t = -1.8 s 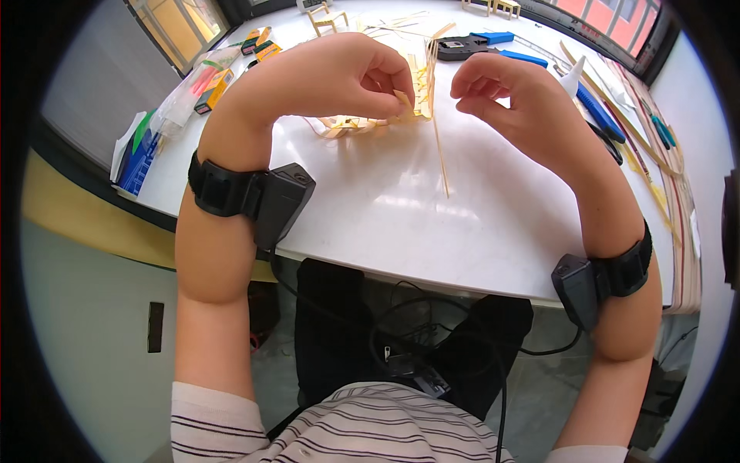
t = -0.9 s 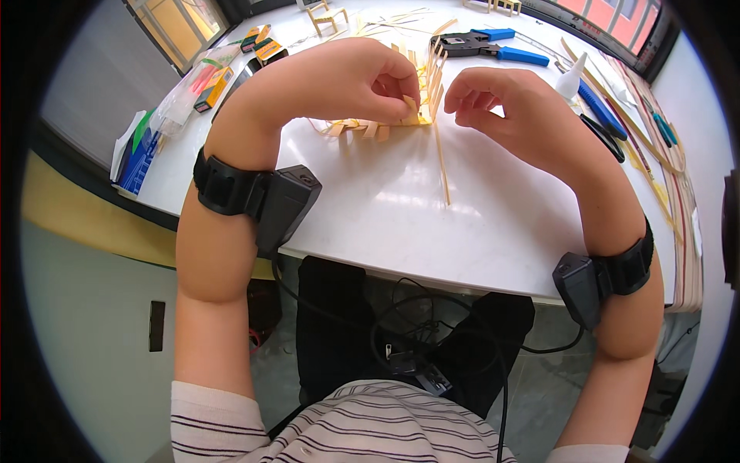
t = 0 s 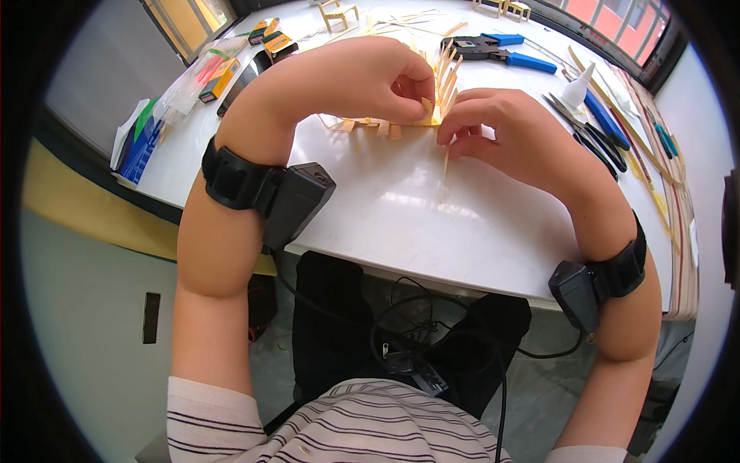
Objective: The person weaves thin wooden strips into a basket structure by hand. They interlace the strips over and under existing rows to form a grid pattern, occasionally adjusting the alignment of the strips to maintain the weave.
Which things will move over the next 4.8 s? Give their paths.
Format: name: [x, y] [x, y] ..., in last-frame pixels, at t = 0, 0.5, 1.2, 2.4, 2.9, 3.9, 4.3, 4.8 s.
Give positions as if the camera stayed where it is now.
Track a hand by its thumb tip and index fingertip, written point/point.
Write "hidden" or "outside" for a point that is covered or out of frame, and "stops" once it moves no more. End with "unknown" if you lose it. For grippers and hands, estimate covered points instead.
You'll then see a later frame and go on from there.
woven bamboo basket: [395, 100] [397, 100] [417, 102] [400, 99] [404, 96] [416, 102] [424, 143] [449, 133]
left hand: [418, 112]/[415, 110] [420, 113]/[417, 111] [443, 107]/[437, 99] [473, 193]/[480, 178] [441, 165]/[467, 146] [433, 115]/[426, 93] [417, 128]/[421, 115] [454, 173]/[427, 153]
right hand: [455, 153]/[446, 140] [459, 150]/[447, 125] [502, 132]/[502, 130] [455, 99]/[461, 64] [464, 111]/[459, 69] [464, 108]/[462, 61] [479, 132]/[466, 92] [526, 155]/[531, 152]

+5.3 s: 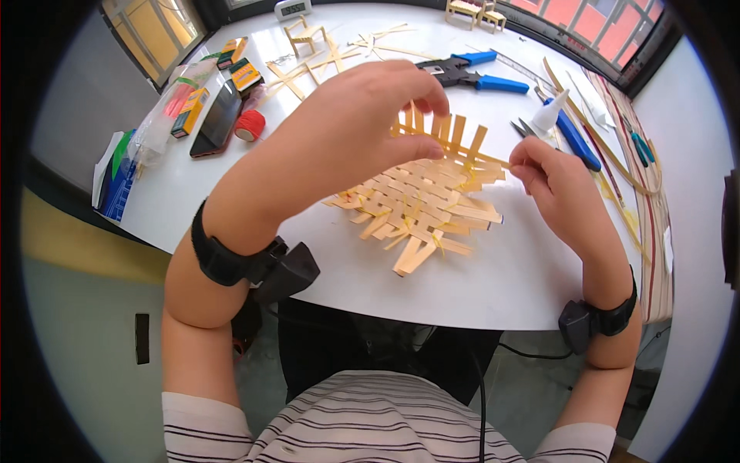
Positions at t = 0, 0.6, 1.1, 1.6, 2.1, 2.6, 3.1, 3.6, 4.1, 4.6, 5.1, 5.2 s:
woven bamboo basket: [422, 194] [450, 206] [421, 222] [425, 214] [424, 228] [449, 221] [447, 216] [484, 219] [482, 204] [491, 159] [515, 146] [513, 147]
thin red thread: [281, 153] [281, 153] [281, 153] [281, 153] [281, 153] [281, 153] [281, 153] [281, 153] [281, 153] [281, 153] [363, 240] [357, 240]
left hand: [430, 145]/[436, 94] [428, 175]/[433, 139] [419, 174]/[419, 153] [414, 154]/[413, 143] [416, 159]/[421, 146] [430, 162]/[425, 142] [448, 91]/[437, 128] [477, 163]/[476, 160] [464, 123]/[458, 126] [459, 110]/[448, 117] [306, 234]/[339, 195] [294, 222]/[325, 188]
right hand: [519, 169]/[522, 166] [542, 144]/[540, 136] [507, 164]/[506, 158] [507, 164]/[489, 153] [524, 175]/[499, 177] [531, 158]/[514, 152] [535, 140]/[521, 146] [529, 110]/[514, 110] [559, 101]/[550, 78] [520, 116]/[520, 85] [544, 105]/[539, 79] [544, 105]/[537, 78]

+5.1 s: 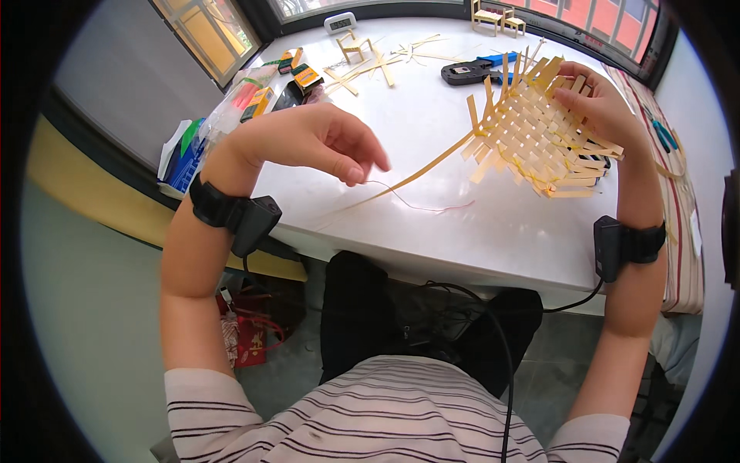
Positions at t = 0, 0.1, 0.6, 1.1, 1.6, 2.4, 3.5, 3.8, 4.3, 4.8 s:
woven bamboo basket: [534, 130] [533, 131] [538, 142] [524, 191] [518, 203] [514, 209] [508, 212] [502, 214] stops
thin red thread: [405, 203] [400, 204] [337, 129] [344, 125] [351, 119] stops
left hand: [358, 184]/[385, 162] [349, 178]/[374, 158] [328, 102]/[333, 101] [452, 65]/[450, 59] [466, 66]/[473, 73] [472, 94]/[485, 77] [490, 127]/[487, 116] [492, 131]/[491, 124] [491, 139]/[491, 127] [495, 140]/[498, 123]
right hand: [552, 90]/[549, 70] [552, 90]/[547, 70] [551, 99]/[545, 78] [523, 139]/[513, 118] [518, 151]/[509, 130] [517, 159]/[509, 137] [509, 138]/[510, 124] [499, 148]/[501, 138] [502, 144]/[507, 124] [505, 136]/[511, 125]

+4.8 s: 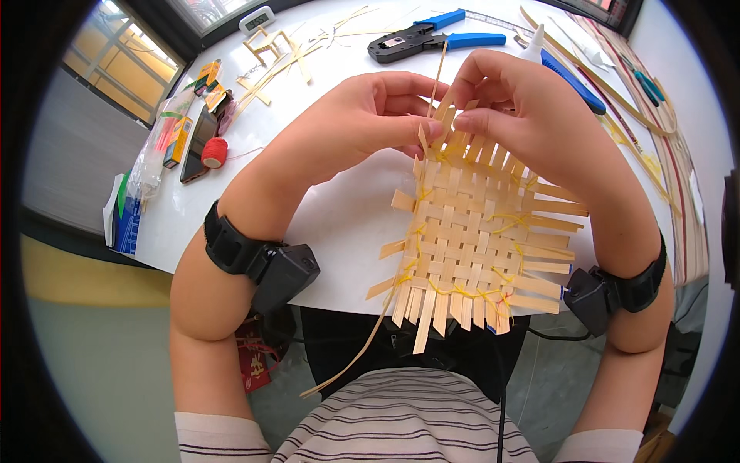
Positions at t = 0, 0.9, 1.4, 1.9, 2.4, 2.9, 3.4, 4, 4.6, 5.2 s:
woven bamboo basket: [468, 226] [472, 230] [474, 245] [478, 247] [481, 254] [483, 252] [483, 256] [490, 258] [479, 269] [480, 277]
left hand: [445, 133]/[449, 103] [428, 126]/[438, 116] [436, 139]/[438, 137] [435, 140]/[436, 134] [442, 142]/[441, 143] [440, 144]/[431, 137] [439, 151]/[433, 142] [444, 155]/[436, 150] [449, 156]/[444, 151] [471, 175]/[453, 181]
right hand: [461, 122]/[467, 105] [469, 117]/[455, 97] [468, 130]/[457, 114] [469, 131]/[458, 115] [460, 137]/[450, 120] [461, 134]/[455, 119] [462, 138]/[459, 122] [461, 144]/[457, 125] [463, 109]/[477, 110] [467, 105]/[477, 112]

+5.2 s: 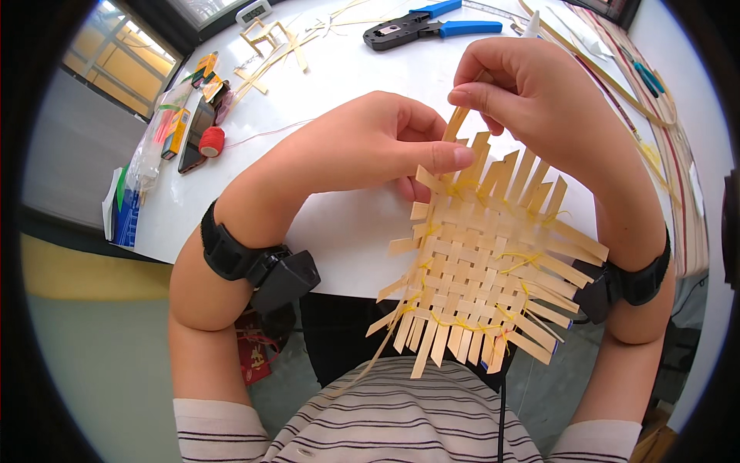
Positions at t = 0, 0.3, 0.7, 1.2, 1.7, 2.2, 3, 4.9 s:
woven bamboo basket: [476, 260] [477, 244] [468, 175] [465, 174] [463, 176] [467, 187] [471, 196] [481, 213]
left hand: [465, 157]/[448, 165] [462, 146]/[439, 158] [420, 71]/[415, 88] [409, 60]/[414, 80] [400, 84]/[409, 72] [413, 94]/[415, 82] [418, 105]/[416, 94] [433, 123]/[435, 106]
right hand: [460, 89]/[471, 95] [462, 83]/[473, 87] [476, 78]/[477, 62] [464, 103]/[463, 82] [470, 104]/[447, 81] [470, 111]/[449, 91] [470, 117]/[455, 101] [466, 97]/[461, 101]

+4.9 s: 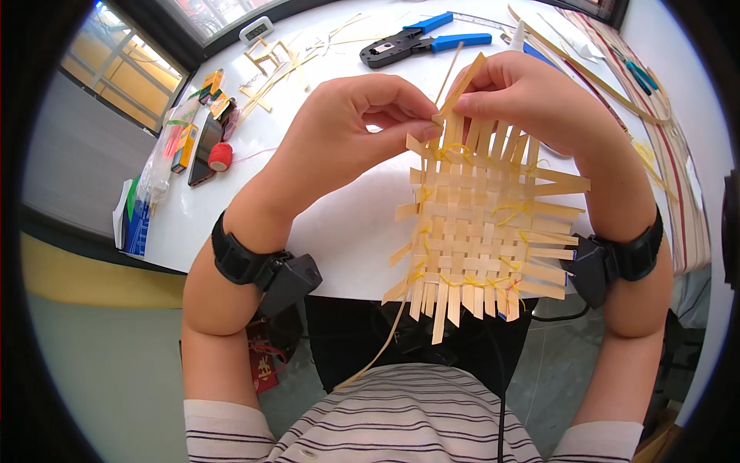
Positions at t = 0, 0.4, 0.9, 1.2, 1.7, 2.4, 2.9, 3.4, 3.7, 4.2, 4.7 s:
woven bamboo basket: [476, 220] [473, 218] [461, 227] [457, 241] [457, 168] [411, 133] [382, 194] [324, 184] stops
left hand: [425, 136]/[426, 120] [427, 130]/[424, 117] [427, 134]/[421, 123] [428, 117]/[431, 117] [331, 74]/[368, 103] [314, 233]/[310, 178] [333, 259]/[342, 259] [260, 225]/[262, 187] [253, 218]/[251, 186] [253, 216]/[253, 192] [254, 219]/[258, 203]
right hand: [456, 110]/[452, 114] [454, 95]/[453, 93] [478, 105]/[476, 97] [466, 103]/[467, 99] [492, 64]/[493, 64] [503, 75]/[502, 75] [518, 220]/[506, 207] [555, 174]/[541, 170] [554, 177]/[541, 173] [552, 179]/[540, 176] [549, 183]/[538, 180]

